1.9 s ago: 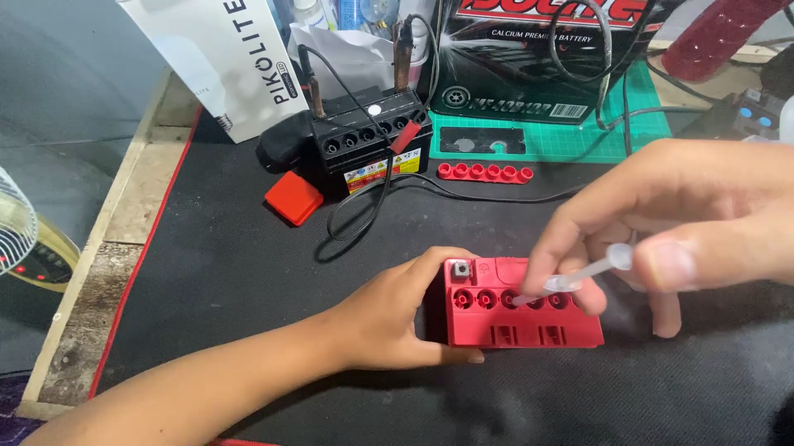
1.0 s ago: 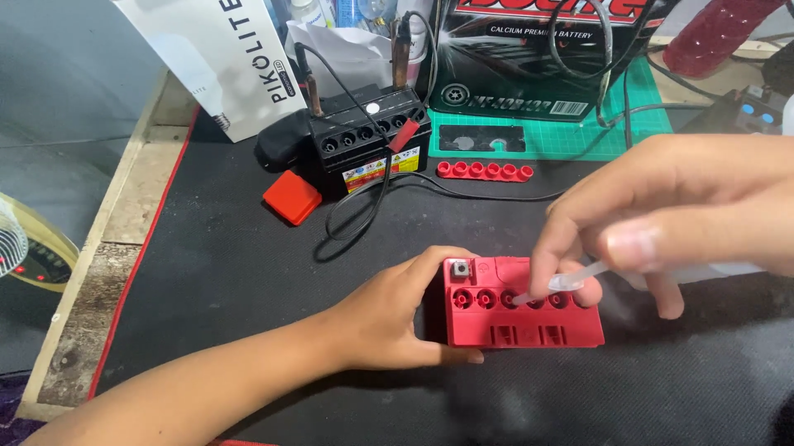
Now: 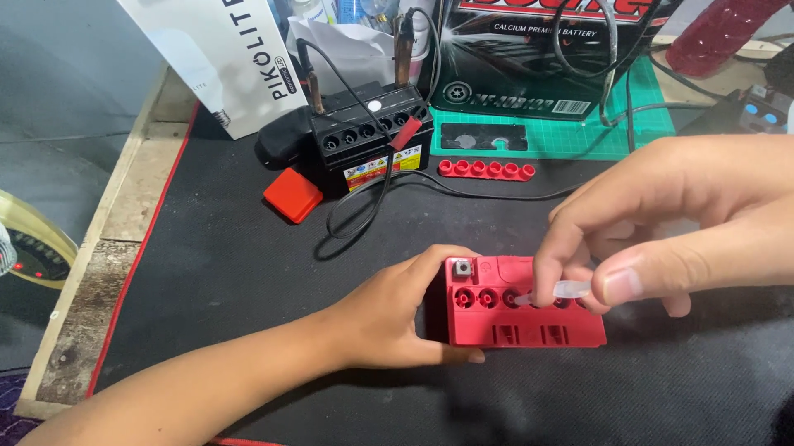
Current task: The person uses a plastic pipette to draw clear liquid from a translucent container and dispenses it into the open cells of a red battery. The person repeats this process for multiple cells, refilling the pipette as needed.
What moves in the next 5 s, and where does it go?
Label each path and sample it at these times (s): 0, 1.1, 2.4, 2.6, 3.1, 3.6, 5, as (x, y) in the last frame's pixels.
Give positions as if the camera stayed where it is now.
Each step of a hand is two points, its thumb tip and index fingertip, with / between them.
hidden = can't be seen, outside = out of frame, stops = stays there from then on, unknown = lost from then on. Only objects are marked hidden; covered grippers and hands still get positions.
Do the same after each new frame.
clear plastic syringe-style pipette: (562, 291) (551, 297) hidden hidden hidden outside outside
left hand: (476, 364)/(476, 260) (475, 365)/(477, 261) (475, 358)/(479, 257) (477, 357)/(481, 256) (513, 402)/(530, 209) (752, 331)/outside outside
right hand: (593, 289)/(546, 316) (565, 304)/(544, 320) unknown

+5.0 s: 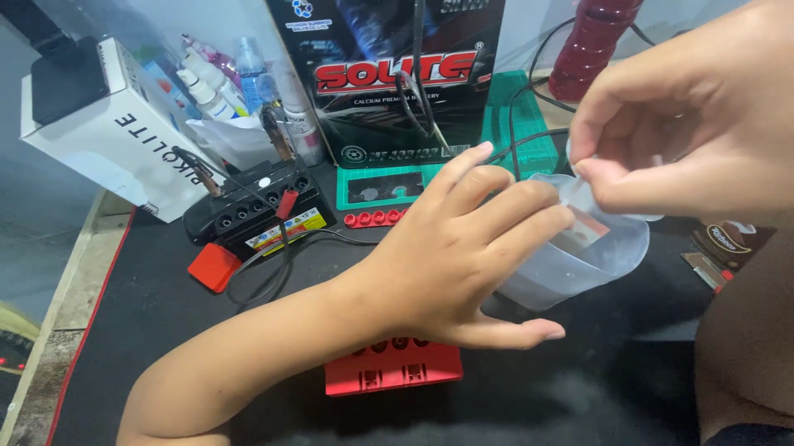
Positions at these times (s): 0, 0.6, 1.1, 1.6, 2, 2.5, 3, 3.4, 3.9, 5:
clear plastic syringe-style pipette: (574, 196) (549, 197) (547, 200) (555, 197) (557, 196) (560, 189) (562, 179) (573, 185) stops
left hand: (564, 333)/(570, 219) (553, 336)/(544, 219) (547, 331)/(545, 217) (549, 331)/(558, 215) (548, 330)/(560, 208) (550, 330)/(564, 208) (550, 324)/(559, 190) (549, 319)/(563, 199) (550, 317)/(536, 220) (549, 317)/(534, 223)
right hand: (593, 158)/(584, 175) (583, 146)/(576, 142) (589, 144)/(582, 143) (598, 142)/(593, 126) (609, 133)/(598, 121) (612, 124)/(608, 116) (611, 112)/(612, 106) (609, 99)/(607, 88) (607, 92)/(610, 77) (612, 89)/(609, 81)

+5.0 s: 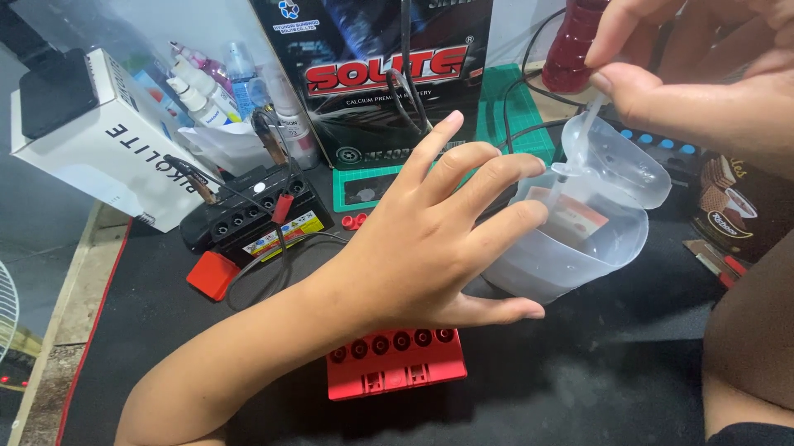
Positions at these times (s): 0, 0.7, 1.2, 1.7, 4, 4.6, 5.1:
clear plastic syringe-style pipette: (566, 172) (565, 172) (589, 172) (608, 221) (538, 317) (308, 340) (378, 308)
left hand: (549, 312)/(529, 216) (548, 311)/(527, 215) (547, 335)/(561, 209) (556, 386)/(568, 246) (352, 422)/(353, 321) (342, 426)/(348, 320) (340, 425)/(347, 318)
right hand: (602, 78)/(598, 69) (600, 76)/(600, 67) (691, 66)/(693, 58) (718, 200)/(585, 177) (571, 315)/(551, 300) (227, 279)/(353, 339) (373, 292)/(378, 330)

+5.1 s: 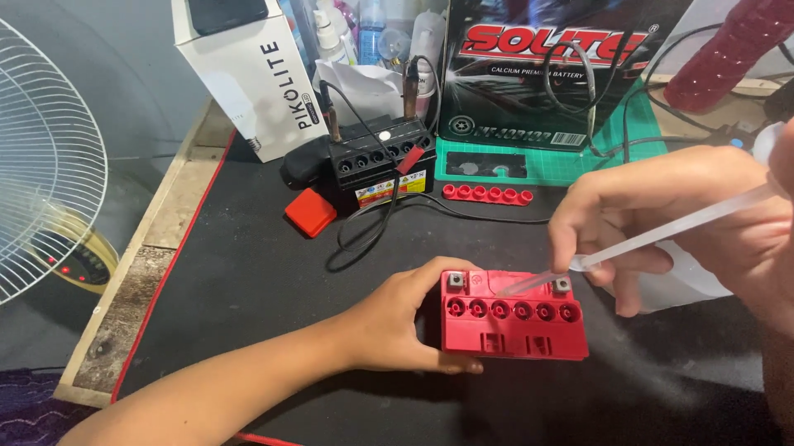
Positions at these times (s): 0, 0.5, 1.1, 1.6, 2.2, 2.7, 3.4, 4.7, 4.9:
clear plastic syringe-style pipette: (608, 254) (604, 258) (607, 258) (602, 258) (611, 261) (596, 266) (570, 270) (548, 277) (548, 278)
right hand: (663, 227)/(564, 282) (706, 272)/(559, 285) (650, 252)/(571, 286) (683, 243)/(569, 281) (661, 241)/(571, 286) (736, 155)/(563, 296) (686, 161)/(543, 305) (599, 199)/(538, 310) (598, 203)/(535, 309)

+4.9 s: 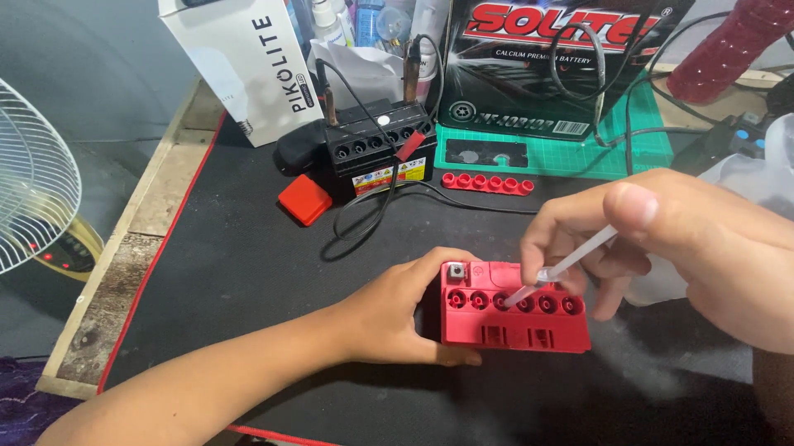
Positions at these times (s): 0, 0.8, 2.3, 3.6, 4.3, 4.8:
clear plastic syringe-style pipette: (558, 269) (552, 277) (542, 283) (530, 288) (523, 293) (522, 292)
right hand: (618, 190)/(541, 301) (604, 199)/(540, 306) (563, 234)/(529, 306) (543, 258)/(531, 300) (537, 269)/(528, 299) (523, 276)/(525, 292)

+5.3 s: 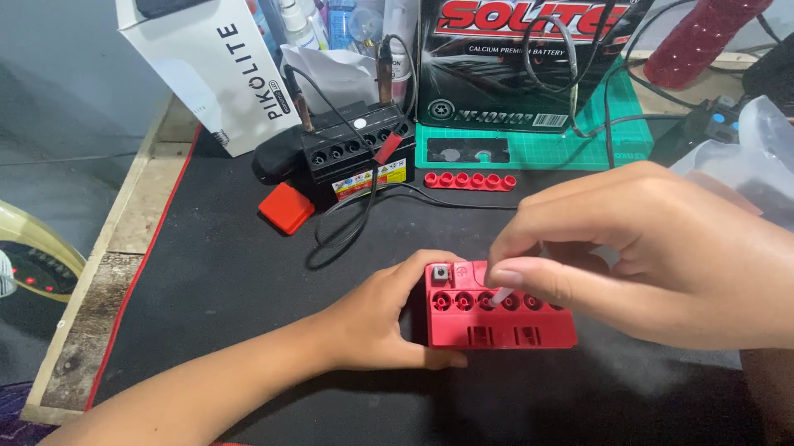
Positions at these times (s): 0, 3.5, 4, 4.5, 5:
clear plastic syringe-style pipette: (504, 292) hidden hidden (705, 186) (759, 162)
left hand: (458, 366)/(464, 264) (458, 368)/(462, 263) (459, 368)/(462, 265) (540, 390)/(573, 203) (730, 364)/outside

